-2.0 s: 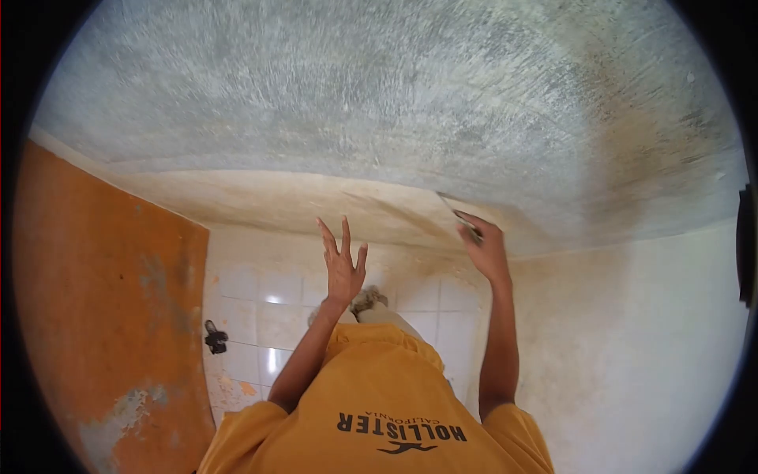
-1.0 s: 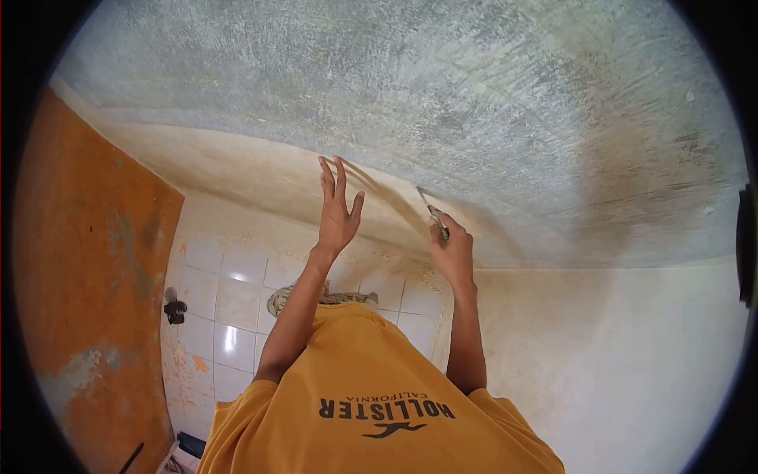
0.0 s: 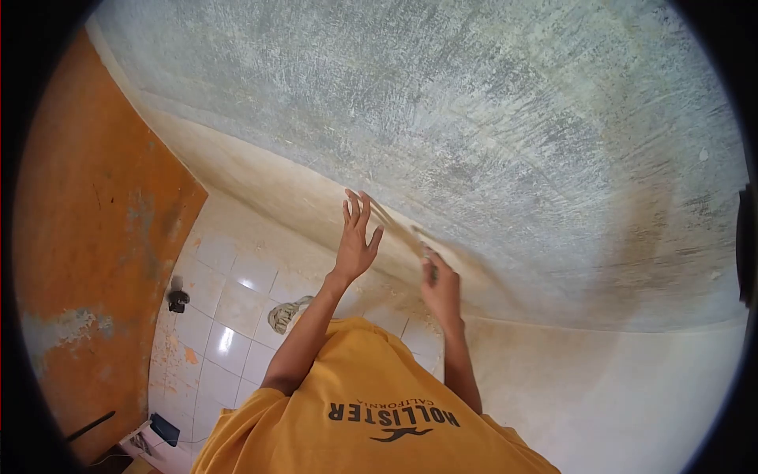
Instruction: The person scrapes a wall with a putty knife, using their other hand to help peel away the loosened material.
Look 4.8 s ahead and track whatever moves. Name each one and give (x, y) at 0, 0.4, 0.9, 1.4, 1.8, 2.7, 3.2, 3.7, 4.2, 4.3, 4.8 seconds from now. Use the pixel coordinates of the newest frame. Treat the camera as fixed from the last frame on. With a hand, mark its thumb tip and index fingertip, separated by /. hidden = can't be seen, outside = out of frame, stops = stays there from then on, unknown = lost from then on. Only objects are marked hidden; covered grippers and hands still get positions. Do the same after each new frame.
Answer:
green-handled putty knife: (425, 252) (433, 259) (434, 256) (445, 263) (431, 255) (436, 259) (434, 256) (433, 262) (431, 253) (435, 254) (425, 248)

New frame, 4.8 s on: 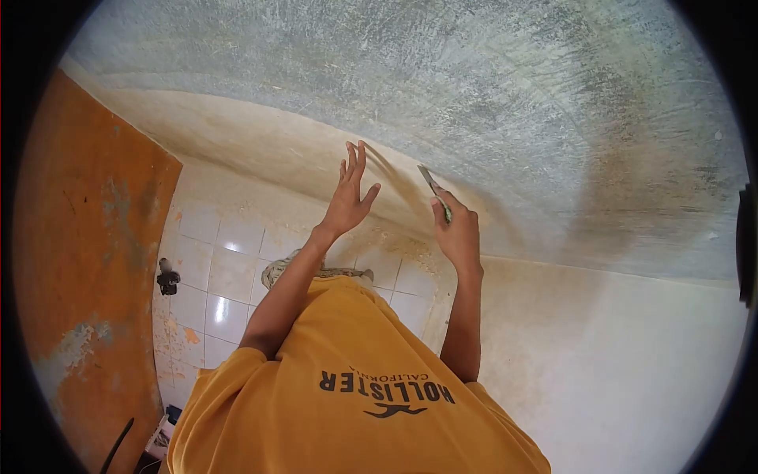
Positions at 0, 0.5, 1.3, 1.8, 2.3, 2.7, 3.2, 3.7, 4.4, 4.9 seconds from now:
left hand: (378, 185)/(361, 142) (370, 185)/(360, 141) (364, 185)/(352, 142) (365, 185)/(352, 143) (352, 180)/(338, 138) (359, 180)/(342, 135) (359, 183)/(342, 137) unknown

